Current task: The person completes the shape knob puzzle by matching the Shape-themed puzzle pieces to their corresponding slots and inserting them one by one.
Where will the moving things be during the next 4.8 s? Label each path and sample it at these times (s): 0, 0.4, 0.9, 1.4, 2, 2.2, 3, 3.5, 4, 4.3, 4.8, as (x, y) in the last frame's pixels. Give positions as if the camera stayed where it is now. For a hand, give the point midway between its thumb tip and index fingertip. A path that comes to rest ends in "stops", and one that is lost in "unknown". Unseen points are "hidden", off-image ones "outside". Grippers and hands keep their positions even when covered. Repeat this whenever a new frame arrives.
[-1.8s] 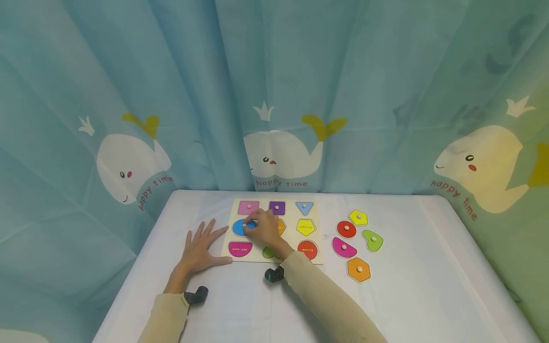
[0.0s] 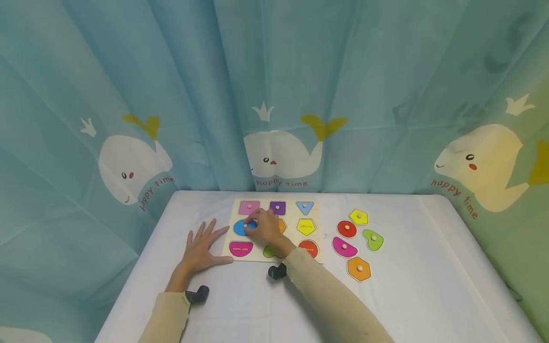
right hand: (244, 227) (249, 225) (262, 222) (289, 214) (327, 215) (340, 219) (360, 249) (365, 251) (358, 268) stops

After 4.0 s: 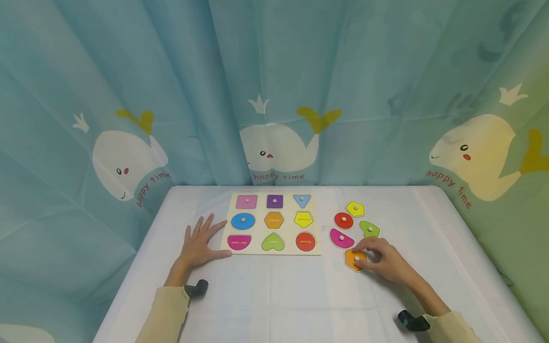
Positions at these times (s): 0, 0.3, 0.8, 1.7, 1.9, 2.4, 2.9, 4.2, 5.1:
orange hexagon puzzle piece: (356, 259) (356, 259) (356, 259) (357, 252) (357, 245) (343, 228) (326, 219) (284, 217) (274, 221)
right hand: (354, 259) (357, 263) (357, 262) (358, 254) (358, 246) (346, 232) (327, 221) (284, 217) (273, 221)

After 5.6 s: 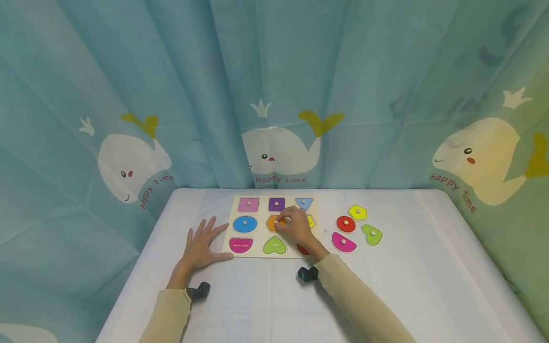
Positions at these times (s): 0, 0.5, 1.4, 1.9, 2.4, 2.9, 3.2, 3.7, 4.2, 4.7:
right hand: (275, 224) (276, 225) (276, 223) (300, 211) (335, 207) (354, 210) (358, 213) stops

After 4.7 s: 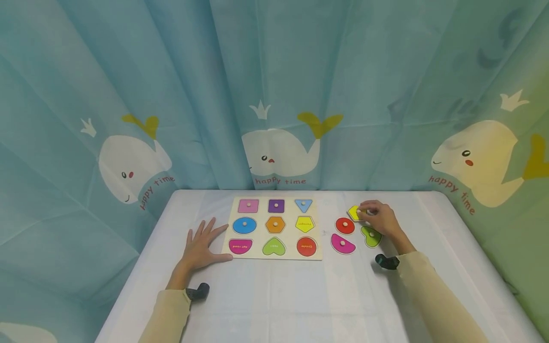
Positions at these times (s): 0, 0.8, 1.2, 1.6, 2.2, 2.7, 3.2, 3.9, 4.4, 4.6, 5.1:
yellow pentagon puzzle piece: (357, 212) (341, 209) (327, 212) (314, 218) (305, 222) stops
right hand: (359, 212) (342, 210) (328, 213) (314, 217) (305, 222) (304, 223) (304, 224) (304, 222) (320, 216) (328, 219) (340, 236)

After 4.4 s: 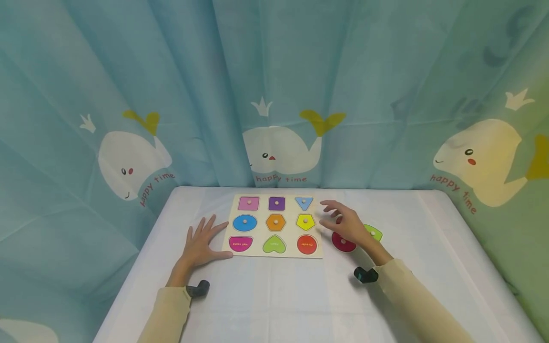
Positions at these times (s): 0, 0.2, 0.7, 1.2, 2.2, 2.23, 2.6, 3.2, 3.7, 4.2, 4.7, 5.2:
magenta semicircle puzzle piece: (343, 243) (343, 243) (343, 243) (342, 241) (342, 242) (342, 242) (342, 243) (335, 234) (330, 228) (311, 221) (279, 224) (253, 234)
right hand: (321, 214) (329, 218) (340, 235) (343, 243) (343, 243) (344, 243) (344, 244) (337, 234) (330, 227) (311, 221) (278, 224) (251, 234)

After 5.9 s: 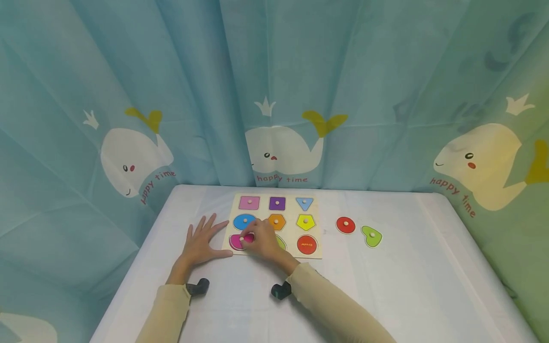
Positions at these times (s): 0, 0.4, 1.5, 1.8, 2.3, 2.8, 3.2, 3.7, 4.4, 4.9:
right hand: (240, 240) (239, 242) (245, 236) (257, 229) (294, 223) (338, 220) (368, 223) (375, 232) stops

